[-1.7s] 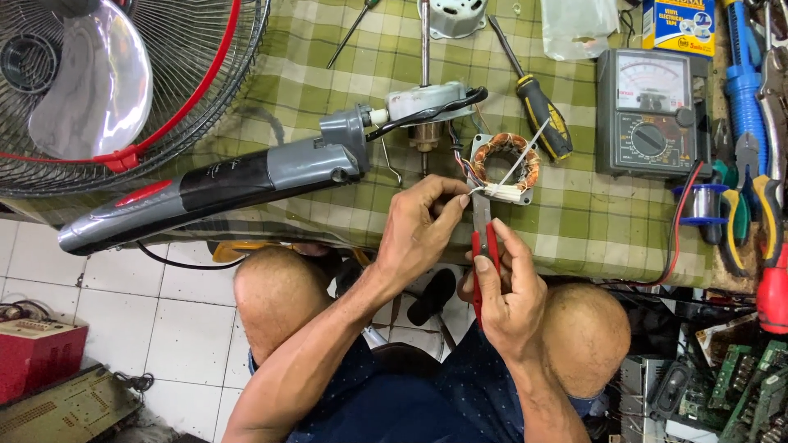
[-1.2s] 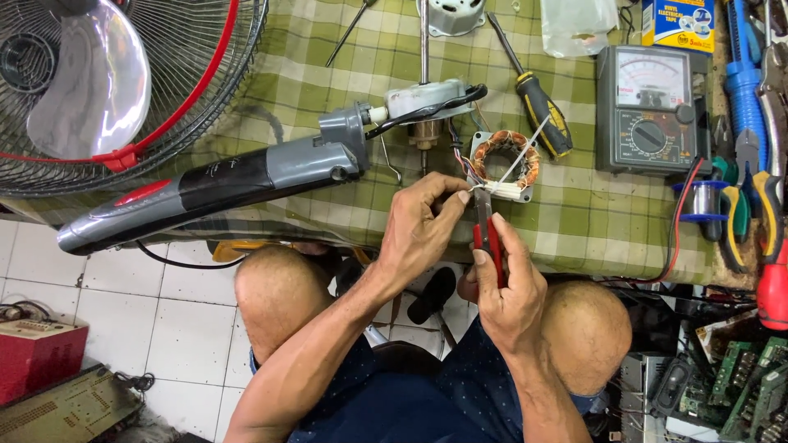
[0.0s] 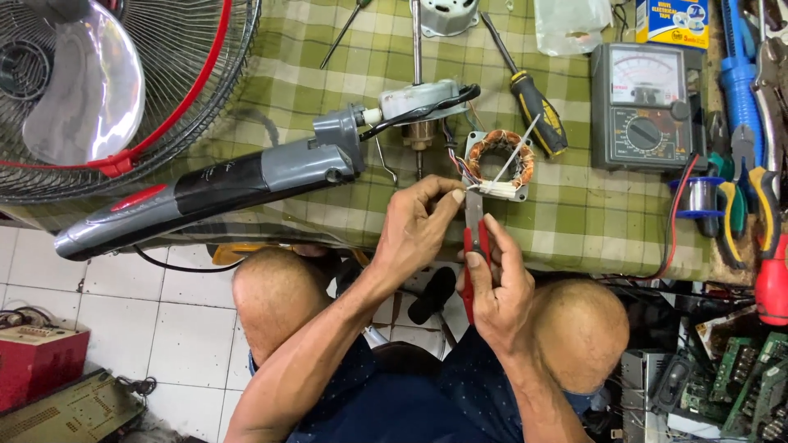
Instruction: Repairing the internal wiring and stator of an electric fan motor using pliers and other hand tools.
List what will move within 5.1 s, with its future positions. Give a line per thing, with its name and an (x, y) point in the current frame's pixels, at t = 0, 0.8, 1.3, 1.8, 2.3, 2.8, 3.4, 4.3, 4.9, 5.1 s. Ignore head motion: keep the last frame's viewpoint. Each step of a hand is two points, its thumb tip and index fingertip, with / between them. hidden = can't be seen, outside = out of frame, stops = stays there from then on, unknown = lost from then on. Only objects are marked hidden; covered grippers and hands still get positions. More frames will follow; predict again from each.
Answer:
red utility knife: (475, 242) (473, 244) (472, 248) (489, 242) (506, 239) (507, 240) (505, 235) (504, 232) (613, 231) (560, 245)
left hand: (458, 196)/(472, 193) (459, 198)/(467, 190) (457, 199)/(469, 189) (455, 199)/(465, 191) (457, 197)/(464, 198) (459, 199)/(464, 202) (459, 202)/(463, 203) (457, 201)/(464, 203) (455, 195)/(458, 184) (454, 195)/(460, 185)
right hand: (476, 255)/(489, 220) (476, 256)/(488, 219) (479, 257)/(487, 222) (476, 258)/(489, 220) (515, 244)/(482, 222) (511, 241)/(483, 226) (525, 234)/(484, 220) (514, 231)/(481, 217) (602, 243)/(625, 205) (563, 257)/(576, 210)

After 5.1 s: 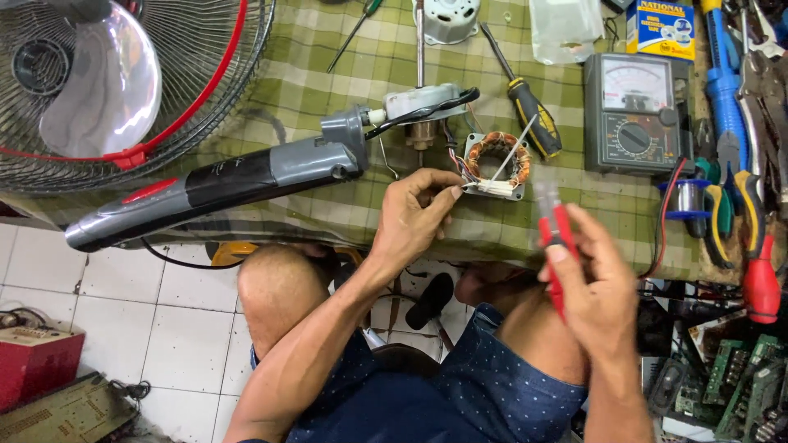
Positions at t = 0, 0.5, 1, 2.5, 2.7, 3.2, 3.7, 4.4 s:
red utility knife: (555, 240) (498, 250) (528, 246) (527, 172) (526, 171) (544, 168) (553, 171) (542, 171)
right hand: (558, 251)/(571, 207) (502, 256)/(510, 221) (528, 253)/(547, 216) (502, 187)/(527, 149) (501, 185)/(523, 151) (514, 190)/(542, 145) (526, 190)/(552, 148) (513, 192)/(534, 149)

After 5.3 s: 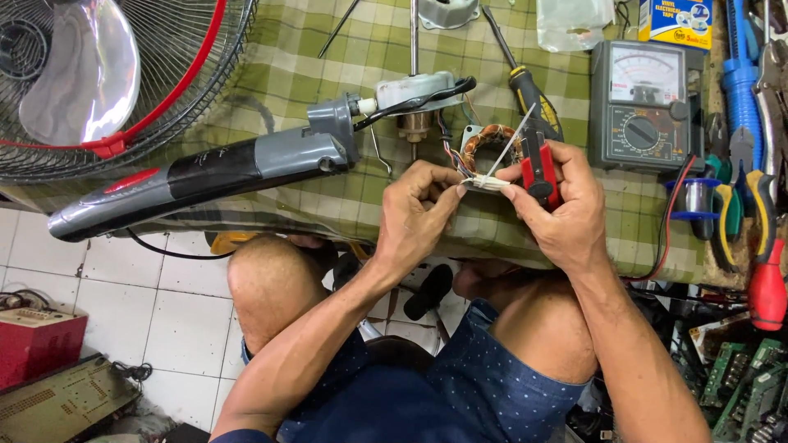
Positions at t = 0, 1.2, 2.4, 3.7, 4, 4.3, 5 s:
red utility knife: (538, 167) (480, 226) (475, 221) (481, 237) stops
right hand: (505, 187)/(530, 150) (467, 234)/(487, 199) (465, 234)/(486, 201) (474, 248)/(486, 216) stops

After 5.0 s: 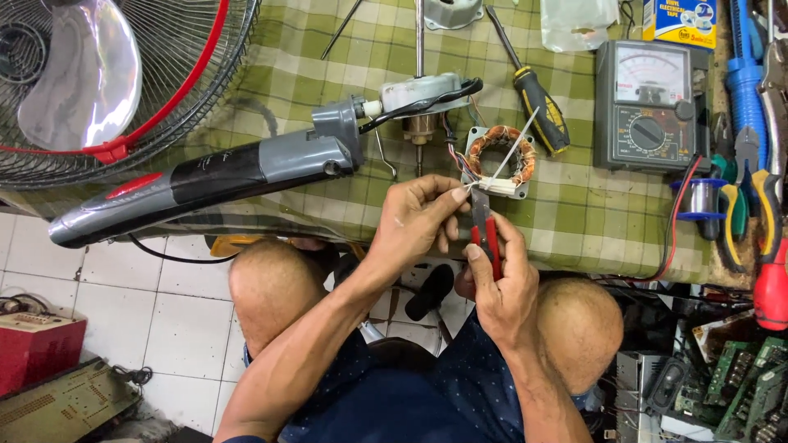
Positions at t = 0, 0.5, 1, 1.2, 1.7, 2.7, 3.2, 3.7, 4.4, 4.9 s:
red utility knife: (484, 236) (482, 230) (482, 227) (483, 231) (483, 230) (484, 240) (490, 236) (500, 229) (502, 225) (497, 217)
right hand: (477, 248)/(492, 217) (472, 239)/(491, 208) (471, 235)/(492, 201) (469, 240)/(490, 207) (473, 242)/(492, 209) (475, 246)/(489, 217) (479, 247)/(497, 204) (506, 247)/(504, 212) (510, 227)/(502, 205) (505, 229)/(503, 202)

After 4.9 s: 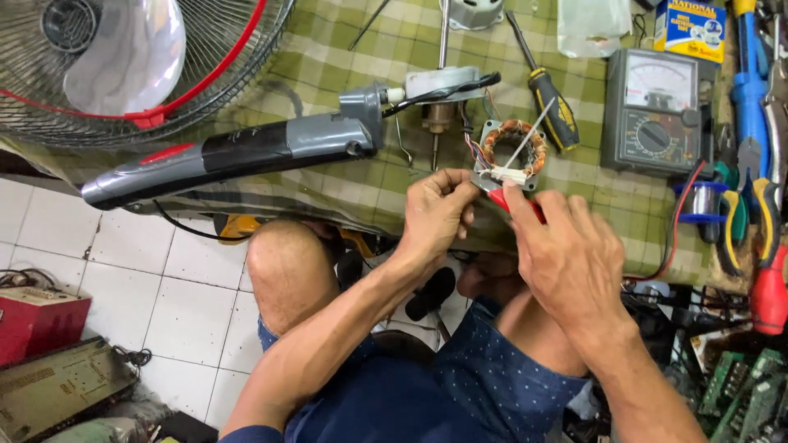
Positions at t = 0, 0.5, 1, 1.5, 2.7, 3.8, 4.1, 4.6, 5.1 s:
red utility knife: (507, 198) (541, 233) (608, 194) (620, 210) stops
copper-wound motor stator: (512, 153) (512, 153) (512, 153) (502, 144) (500, 141) (503, 142) (505, 140) (513, 151) (506, 143)
left hand: (476, 186)/(479, 185) (464, 187)/(467, 190) (455, 165)/(465, 150) (476, 172)/(483, 164) (473, 164)/(474, 169) (471, 163)/(479, 160) (470, 164)/(476, 163) (472, 172)/(476, 165) (470, 165)/(473, 160)
right hand: (514, 212)/(514, 186) (529, 256)/(536, 217) (595, 206)/(622, 178) (486, 166)/(492, 164) (486, 166)/(489, 168) (486, 166)/(489, 165) (486, 164)/(489, 163) (500, 172)/(530, 137) (492, 181)/(525, 108)

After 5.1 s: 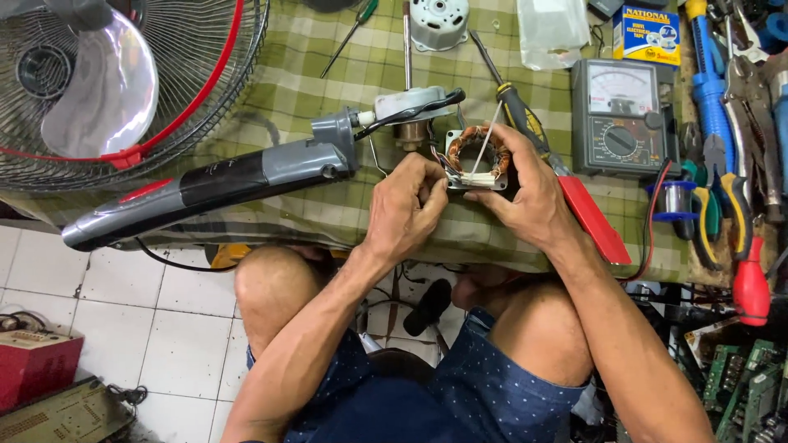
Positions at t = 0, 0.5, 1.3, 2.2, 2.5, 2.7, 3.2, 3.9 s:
bunch of metal locking pliers and pincers: (746, 113) (746, 113) (746, 113) (746, 113) (746, 113) (746, 113) (773, 115) (784, 119)
right hand: (465, 195)/(490, 124) (464, 196)/(489, 121) (453, 175)/(453, 176) (502, 175)/(509, 160) (728, 202)/(749, 194) (726, 220)/(750, 202) (751, 162)/(763, 157) (784, 165)/outside

